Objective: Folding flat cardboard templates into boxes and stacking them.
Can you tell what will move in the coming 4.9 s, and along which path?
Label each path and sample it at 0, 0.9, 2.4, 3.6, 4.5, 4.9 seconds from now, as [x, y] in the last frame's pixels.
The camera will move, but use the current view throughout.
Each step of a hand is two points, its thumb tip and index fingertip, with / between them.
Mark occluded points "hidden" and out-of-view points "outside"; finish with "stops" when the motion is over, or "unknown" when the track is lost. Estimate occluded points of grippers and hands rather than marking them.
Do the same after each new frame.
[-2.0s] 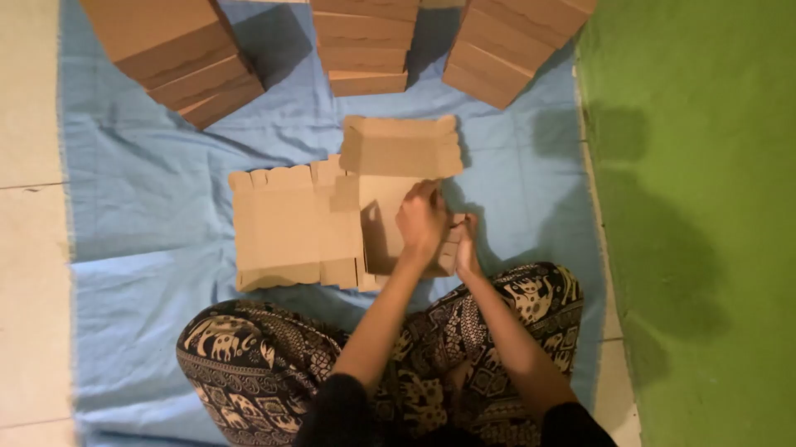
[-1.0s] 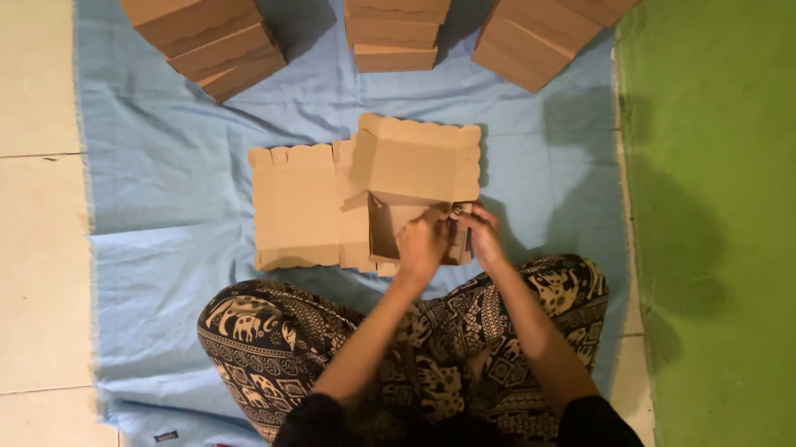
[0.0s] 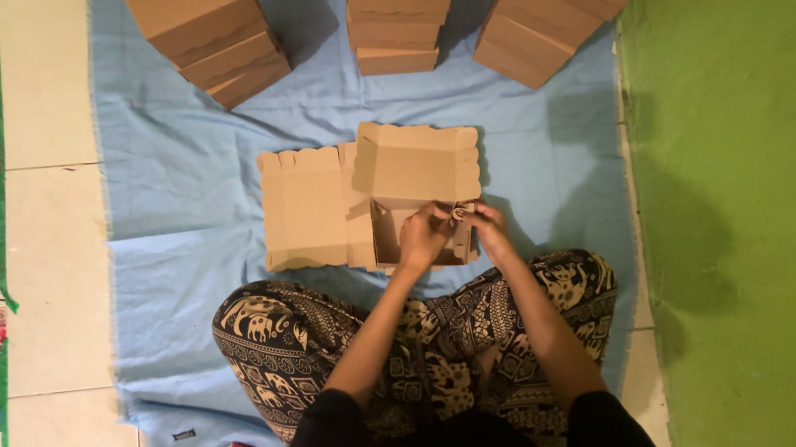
brown cardboard box with scalloped lid: [418, 199] [417, 198] [418, 198] [414, 194] [419, 175] [414, 177]
left hand: [452, 225]/[451, 220] [454, 231]/[448, 215] [463, 235]/[454, 214] [391, 221]/[376, 221] [363, 217]/[360, 216] [357, 209]/[355, 211]
right hand: [461, 218]/[462, 208] [467, 216]/[470, 210] [460, 218]/[466, 216] [461, 210]/[467, 197] [371, 173]/[371, 167] [390, 178]/[387, 171]

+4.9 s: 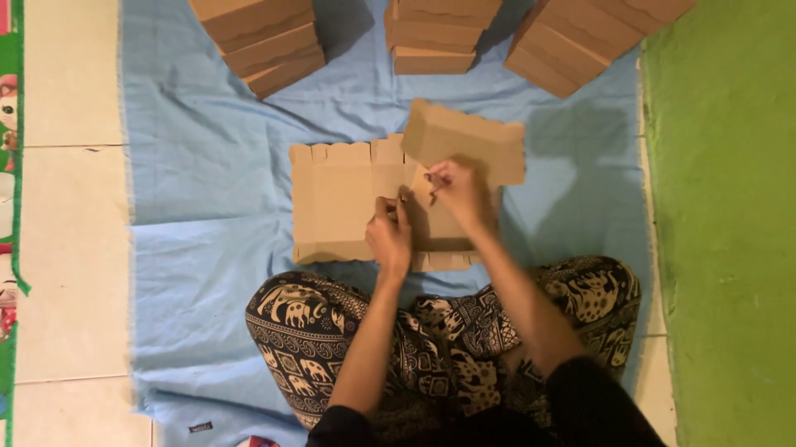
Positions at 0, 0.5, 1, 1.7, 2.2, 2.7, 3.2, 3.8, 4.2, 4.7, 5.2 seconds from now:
brown cardboard box with scalloped lid: [458, 178] [447, 182] [458, 183] [455, 185] [459, 188] [455, 185] [457, 176] [433, 202] [426, 199] stops
left hand: [398, 207]/[396, 209] [394, 203]/[396, 202] [401, 197]/[402, 196] [411, 204]/[408, 202] [421, 207]/[413, 203] [408, 205]/[406, 204] [405, 194]/[405, 193] [480, 228]/[455, 211] [460, 225]/[457, 222] [460, 226]/[465, 224] [463, 225]/[468, 229]
right hand: [433, 178]/[430, 171] [424, 201]/[423, 193] [432, 201]/[435, 197] [422, 210]/[423, 195] [424, 209]/[430, 199] [429, 214]/[429, 205] [515, 172]/[518, 165] [492, 210]/[487, 201] [497, 214]/[495, 210] [495, 213]/[494, 219] [484, 219]/[486, 224]

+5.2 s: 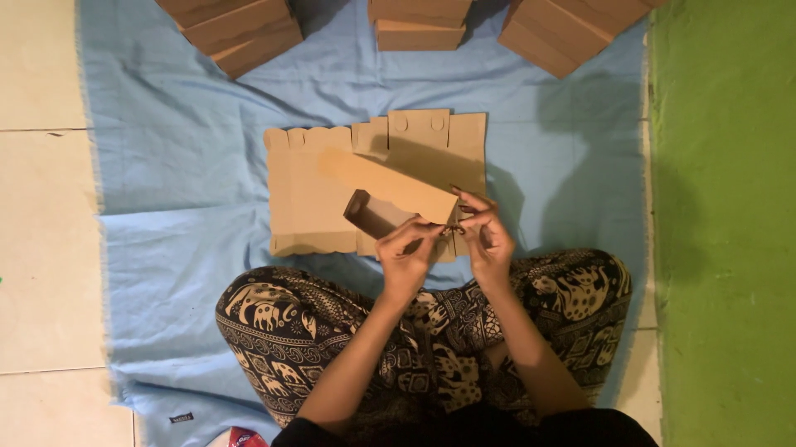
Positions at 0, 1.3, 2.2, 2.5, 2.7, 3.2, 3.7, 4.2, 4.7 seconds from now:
brown cardboard box with scalloped lid: [398, 199] [427, 189] [437, 189] stops
left hand: [439, 228]/[443, 232] [368, 190]/[368, 180] [380, 191]/[388, 185] [382, 191]/[387, 185] [391, 196]/[395, 194] [402, 203]/[408, 203] stops
right hand: [461, 221]/[463, 226] [475, 199]/[507, 187] [430, 210]/[434, 213] [446, 197]/[439, 192] [441, 191]/[439, 186] [433, 205]/[435, 202] [433, 206]/[438, 205] [433, 208]/[436, 209] [422, 209]/[435, 188]

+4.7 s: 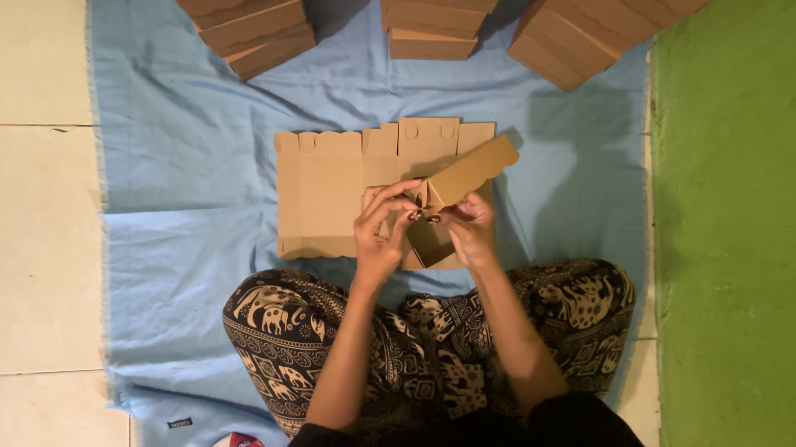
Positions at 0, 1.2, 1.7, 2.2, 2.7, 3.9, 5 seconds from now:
brown cardboard box with scalloped lid: [453, 195] [453, 186] [460, 189] [464, 196] [457, 192] [435, 179] [438, 190]
left hand: [416, 207]/[420, 211] [424, 202]/[403, 172] [410, 198]/[415, 195] [413, 203]/[420, 198] [405, 209]/[410, 194] [372, 218]/[379, 193] [399, 206]/[385, 210]
right hand: [433, 214]/[446, 193] [421, 228]/[429, 188] [417, 237]/[430, 189] [411, 246]/[425, 193] [409, 248]/[408, 195] [466, 226]/[471, 189] [482, 203]/[483, 199]

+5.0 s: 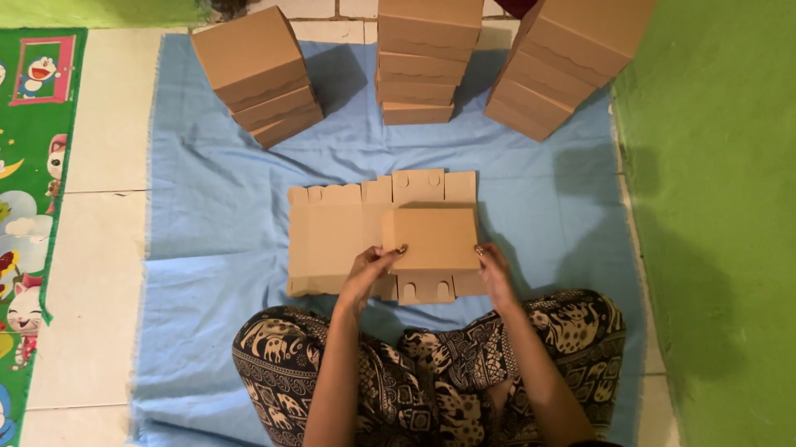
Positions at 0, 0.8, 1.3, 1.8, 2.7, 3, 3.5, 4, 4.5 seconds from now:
brown cardboard box with scalloped lid: [434, 237] [432, 233] [433, 229] [435, 232] [429, 229] [422, 232] stops
left hand: [400, 253]/[390, 258] [396, 249]/[385, 263] [382, 247]/[384, 249] [384, 250]/[386, 247] [387, 238]/[381, 246] [393, 246]/[376, 245] [393, 244]/[378, 242] [390, 243]/[383, 250] [393, 242]/[366, 239]
right hand: [473, 247]/[475, 244] [475, 251]/[475, 245] [476, 247]/[476, 244] [479, 243]/[480, 246] [471, 245]/[475, 244] [463, 246]/[469, 243] [458, 244]/[469, 243] stops

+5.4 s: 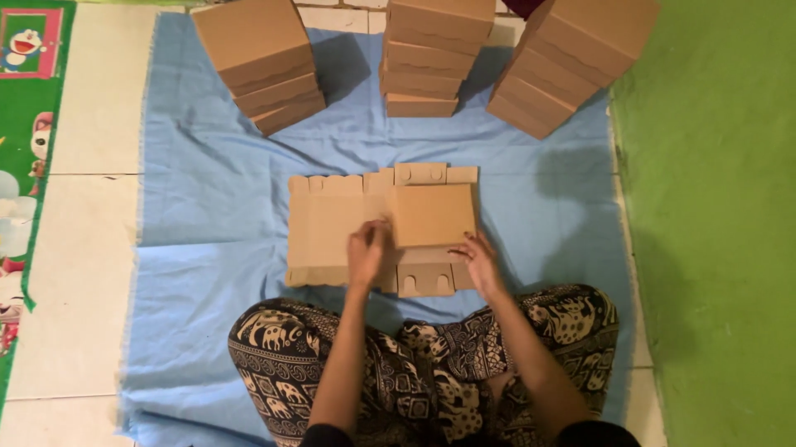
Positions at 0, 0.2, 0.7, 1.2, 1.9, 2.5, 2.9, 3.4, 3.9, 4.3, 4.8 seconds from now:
brown cardboard box with scalloped lid: [433, 216] [403, 169] [240, 7] [252, 2] stops
flat brown cardboard box template: [382, 228] [382, 228] [382, 228] [382, 228] [396, 220] [399, 217] [420, 202] [396, 234] [412, 233] [409, 242] [394, 206]
left hand: [384, 222]/[382, 223] [351, 219]/[315, 217] [360, 235]/[300, 225] [356, 230]/[303, 222] [320, 233]/[313, 241] [333, 233]/[337, 229] [337, 263]/[361, 240] [342, 230]/[334, 215] [350, 236]/[350, 207] [348, 241]/[349, 200] [341, 209]/[338, 201]
right hand: [464, 238]/[467, 225] [447, 194]/[454, 182] outside [309, 16]/[338, 8] [478, 248]/[488, 240] [415, 290]/[420, 258] [469, 248]/[472, 238] [416, 298]/[403, 286] [462, 238]/[481, 211] [463, 240]/[465, 242] [471, 238]/[468, 240]

